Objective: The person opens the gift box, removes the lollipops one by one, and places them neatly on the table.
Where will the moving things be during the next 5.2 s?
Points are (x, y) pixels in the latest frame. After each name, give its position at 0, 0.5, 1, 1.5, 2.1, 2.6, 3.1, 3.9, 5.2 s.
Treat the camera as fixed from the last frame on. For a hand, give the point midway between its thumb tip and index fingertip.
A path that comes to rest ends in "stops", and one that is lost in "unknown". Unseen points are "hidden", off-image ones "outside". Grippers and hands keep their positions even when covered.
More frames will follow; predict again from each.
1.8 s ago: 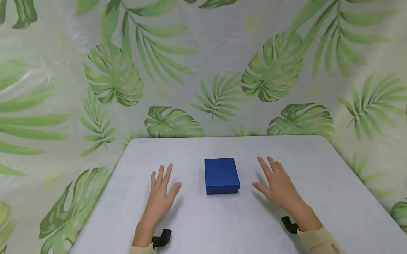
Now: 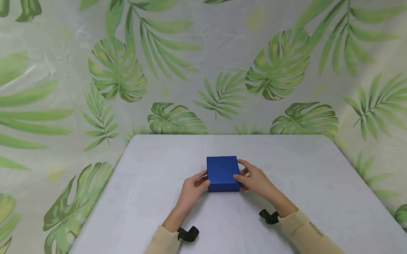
blue gift box lid: (223, 171) (223, 171) (223, 170) (223, 168) (222, 165) (219, 163) (207, 161) (185, 159) (167, 164)
right hand: (238, 167) (237, 167) (237, 165) (237, 164) (237, 162) (236, 163) (225, 159) (203, 158) (185, 165)

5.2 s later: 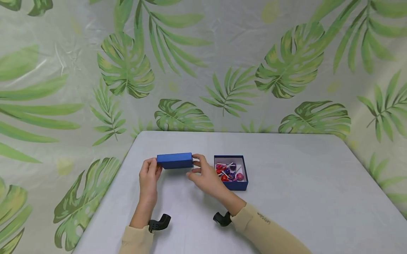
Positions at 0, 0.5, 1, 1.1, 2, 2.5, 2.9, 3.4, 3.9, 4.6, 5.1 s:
blue gift box lid: (175, 161) (175, 166) (177, 170) stops
left hand: (160, 159) (160, 162) (163, 162) (164, 163) (162, 160) (180, 155) (203, 160) (218, 170) stops
right hand: (192, 163) (191, 168) (191, 173) (191, 174) (190, 171) (203, 161) (224, 157) (234, 162) (233, 166) (233, 166) (236, 164)

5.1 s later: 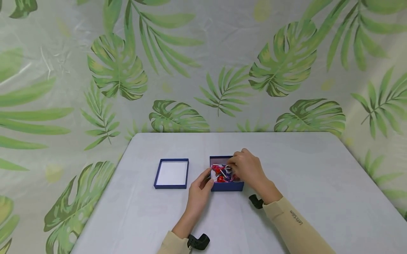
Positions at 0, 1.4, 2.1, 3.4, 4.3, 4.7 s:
red lollipop: (218, 170) (233, 154) (246, 156) (247, 165) stops
right hand: (231, 164) (247, 151) (259, 153) (261, 161) (263, 165) (262, 159)

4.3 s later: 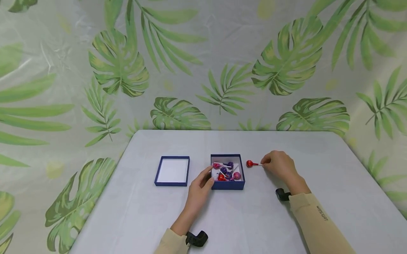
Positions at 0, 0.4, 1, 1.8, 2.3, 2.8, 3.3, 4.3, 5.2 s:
pink lollipop: (216, 166) (216, 166) (216, 166) (216, 166) (216, 166) (217, 167) (215, 171) (219, 168) (229, 163)
right hand: (264, 164) (263, 158) (253, 155) (237, 162) (232, 166) (232, 168) (231, 167) (234, 163) (245, 157)

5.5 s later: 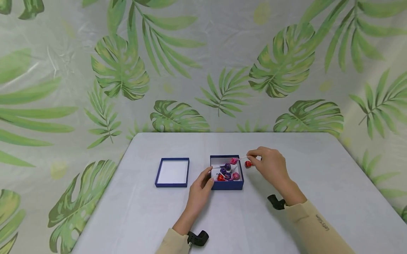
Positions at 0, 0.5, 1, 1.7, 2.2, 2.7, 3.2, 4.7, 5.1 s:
pink lollipop: (234, 161) (242, 161) (248, 166) (248, 171) stops
right hand: (250, 156) (259, 157) (264, 161) (265, 165) (267, 169) (266, 171) (263, 172) (257, 161) (246, 159)

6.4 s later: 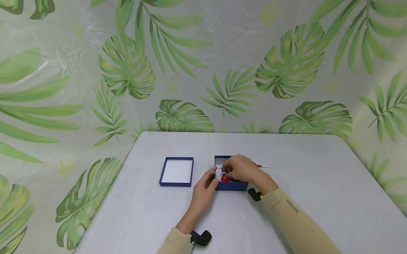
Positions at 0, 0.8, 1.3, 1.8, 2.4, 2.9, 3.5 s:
purple lollipop: hidden (233, 176) (239, 177) (240, 169) (252, 170) (255, 177) (255, 182)
right hand: (227, 173) (240, 174) (244, 172) (249, 164) (261, 166) (264, 173) (267, 178)

